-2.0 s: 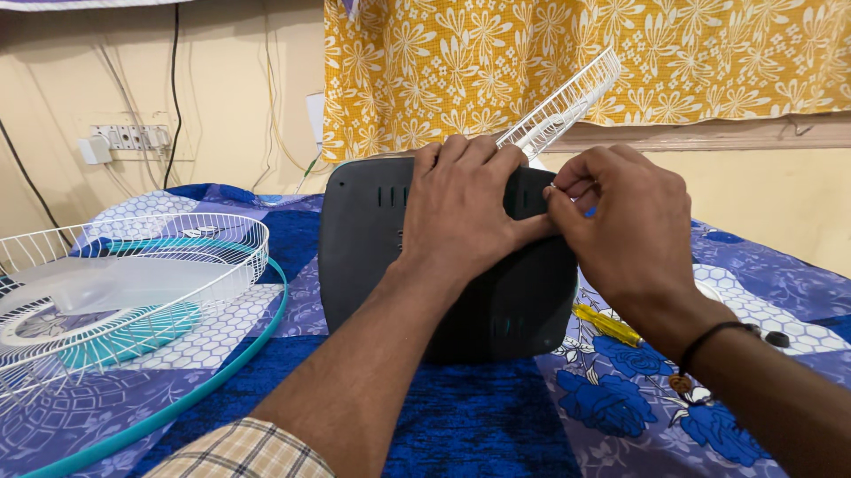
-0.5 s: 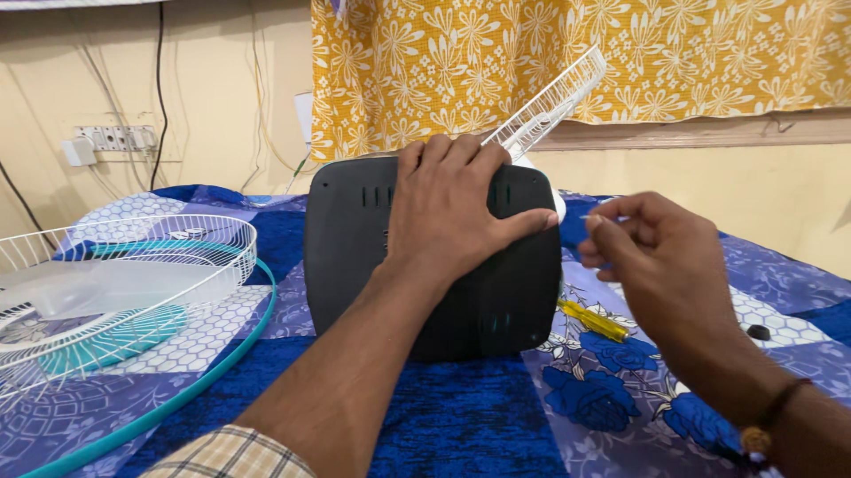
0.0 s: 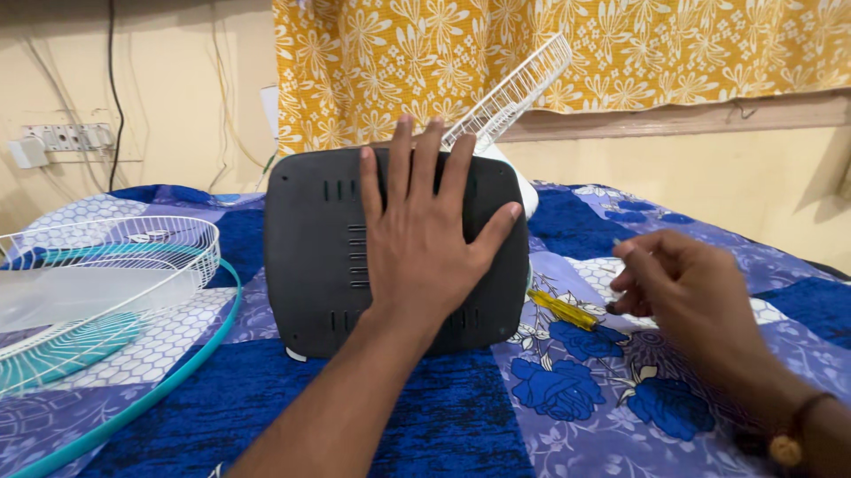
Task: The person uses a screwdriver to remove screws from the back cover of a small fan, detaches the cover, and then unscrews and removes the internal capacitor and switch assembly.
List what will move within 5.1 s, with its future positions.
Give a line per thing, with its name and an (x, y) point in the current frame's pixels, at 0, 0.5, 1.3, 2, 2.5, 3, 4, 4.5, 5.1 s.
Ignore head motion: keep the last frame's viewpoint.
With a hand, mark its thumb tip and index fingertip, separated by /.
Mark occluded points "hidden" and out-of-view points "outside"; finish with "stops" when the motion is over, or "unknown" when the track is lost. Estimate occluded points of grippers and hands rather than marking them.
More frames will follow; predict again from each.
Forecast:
black plastic base cover: (396, 252) (396, 252) (396, 252) (396, 252) (396, 252) (413, 249) (417, 251) (420, 243) (458, 256)
small metal screw: (617, 243) (612, 270) hidden hidden hidden hidden hidden hidden hidden
left hand: (511, 210)/(466, 139) (499, 270)/(479, 191) (544, 312)/(542, 308) (424, 246)/(411, 224) (302, 262)/(230, 249) (302, 257)/(279, 268) (288, 255)/(266, 269) (300, 258)/(271, 250) (318, 252)/(310, 236)
right hand: (625, 251)/(619, 263) (617, 280)/(620, 278) (598, 317)/(606, 309) (582, 289)/(589, 285) (516, 274)/(531, 250) (514, 255)/(538, 238) (522, 263)/(549, 261) (525, 260)/(556, 257) (573, 257)/(567, 253)

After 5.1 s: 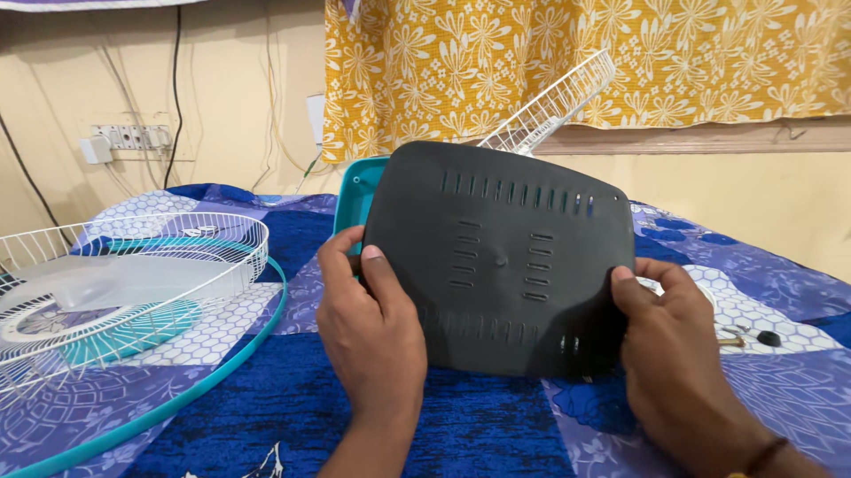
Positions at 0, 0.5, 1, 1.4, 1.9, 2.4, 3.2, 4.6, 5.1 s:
black plastic base cover: (500, 260) (565, 233) (626, 232) (656, 196) (702, 260) (687, 242) (646, 254) stops
yellow screwdriver: (605, 314) (605, 314) (605, 314) (605, 314) (605, 314) (605, 314) (605, 314) (602, 306) (677, 249)
left hand: (371, 249)/(363, 233) (454, 252)/(447, 286) (520, 240)/(527, 254) (514, 204)/(528, 211) (519, 254)/(511, 236) (518, 254)/(512, 244) (522, 256)/(517, 248) (480, 248)/(473, 239) (453, 240)/(425, 208)
right hand: (618, 266)/(610, 263) (677, 294)/(647, 284) (711, 288)/(662, 273) (712, 298)/(698, 291) (758, 294)/(723, 293) (690, 245)/(666, 249) (619, 259)/(602, 282) (610, 313)/(619, 298) (708, 264)/(679, 268)

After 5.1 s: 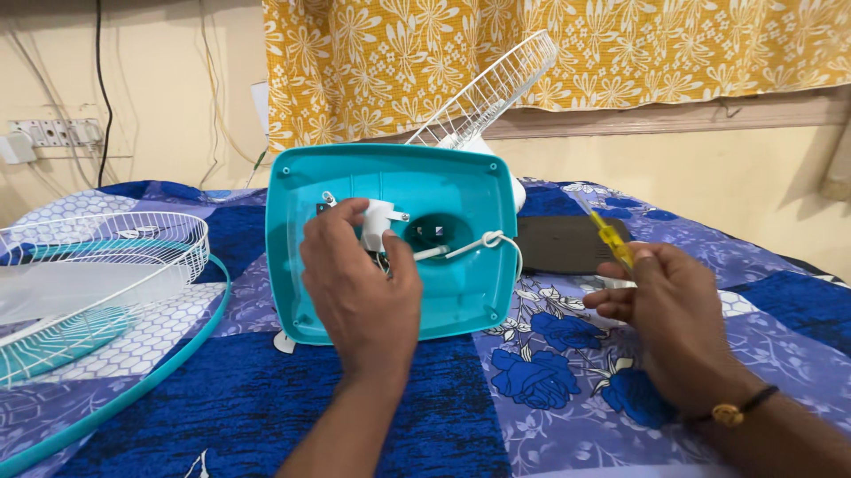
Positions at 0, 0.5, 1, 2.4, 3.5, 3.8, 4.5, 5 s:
yellow screwdriver: (609, 236) (575, 193) (488, 187) (443, 222) (426, 228) (421, 228) (411, 215) (426, 208)
left hand: (391, 237)/(358, 205) (364, 218)/(322, 175) (416, 238)/(379, 180) (393, 237)/(356, 215) (379, 230)/(322, 193) (301, 222)/(242, 198) (284, 222)/(288, 235) (284, 219)/(292, 217)
right hand: (643, 249)/(619, 253) (615, 182)/(600, 186) (507, 200)/(503, 187) (459, 218)/(462, 228) (439, 233)/(448, 222) (430, 233)/(441, 219) (421, 216)/(430, 214) (439, 215)/(434, 206)

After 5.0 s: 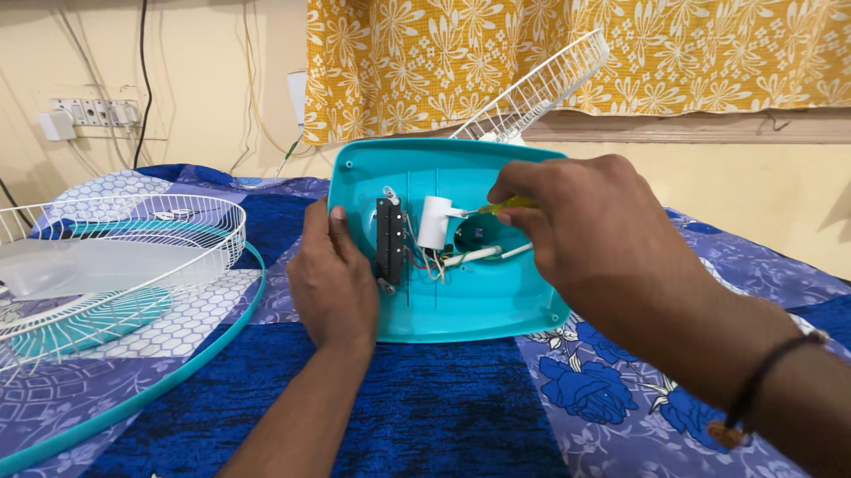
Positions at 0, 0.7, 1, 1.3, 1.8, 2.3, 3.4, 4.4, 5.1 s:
yellow screwdriver: (509, 204) (560, 221) (551, 229) (539, 232) (533, 247) (531, 252) (529, 231) (527, 213) (514, 203)
left hand: (338, 207)/(342, 206) (378, 203)/(345, 212) (420, 218)/(343, 206) (424, 220)/(342, 205) (424, 222)/(341, 203) (424, 224)/(340, 204) (400, 206)/(338, 208) (390, 208)/(342, 210) (383, 205)/(343, 200)
right hand: (509, 212)/(501, 203) (557, 224)/(546, 212) (569, 224)/(561, 255) (557, 222)/(545, 255) (560, 246)/(546, 261) (555, 246)/(541, 265) (542, 215)/(532, 249) (520, 215)/(523, 218) (510, 218)/(509, 200)

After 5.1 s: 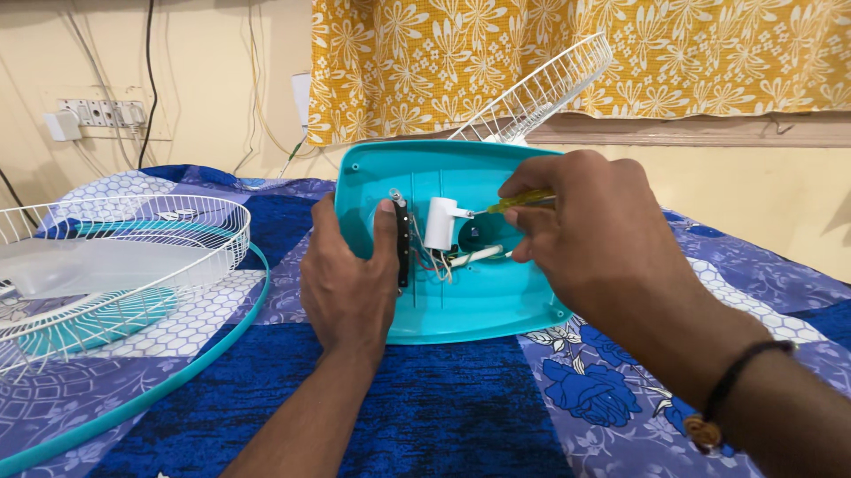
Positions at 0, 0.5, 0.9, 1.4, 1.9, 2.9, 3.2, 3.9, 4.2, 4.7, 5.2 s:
yellow screwdriver: (519, 200) (535, 211) (521, 241) (545, 224) (533, 221) (498, 211) (552, 218) (536, 231) (534, 228) (535, 223) (533, 219)
left hand: (387, 203)/(347, 198) (391, 206)/(344, 199) (400, 207)/(348, 202) (400, 206)/(350, 207) (400, 207)/(350, 209) (397, 206)/(348, 202) (398, 208)/(346, 202) (398, 209)/(348, 207) (398, 208)/(348, 208) (403, 179)/(319, 141) (447, 226)/(412, 152)
right hand: (514, 215)/(513, 198) (540, 228)/(532, 205) (503, 235)/(504, 242) (546, 230)/(544, 220) (530, 234)/(528, 213) (537, 251)/(501, 215) (550, 221)/(540, 214) (549, 224)/(539, 250) (546, 222)/(537, 245) (532, 215)/(529, 234) (519, 201)/(522, 233)

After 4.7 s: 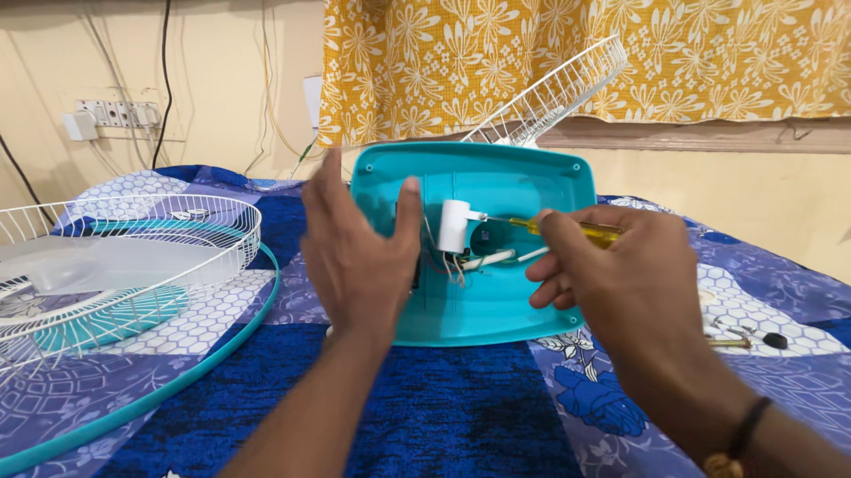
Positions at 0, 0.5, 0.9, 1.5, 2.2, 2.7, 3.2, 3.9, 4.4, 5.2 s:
yellow screwdriver: (548, 227) (545, 223) (535, 219) (512, 223) (575, 230) (558, 231) (539, 238) stops
left hand: (414, 181)/(330, 143) (457, 229)/(422, 154) (459, 233)/(427, 149) (460, 233)/(422, 150) (476, 222)/(460, 132) (467, 233)/(453, 139) (461, 236)/(449, 136) (464, 236)/(450, 138) (455, 238)/(450, 140) (457, 237)/(451, 142)
right hand: (544, 219)/(540, 238) (532, 205)/(534, 237) (517, 212)/(523, 221) (533, 233)/(507, 214) (609, 226)/(581, 246) (582, 222)/(560, 230) (563, 225)/(541, 234) (562, 224)/(535, 234) (546, 223)/(532, 245) (539, 225)/(525, 237)

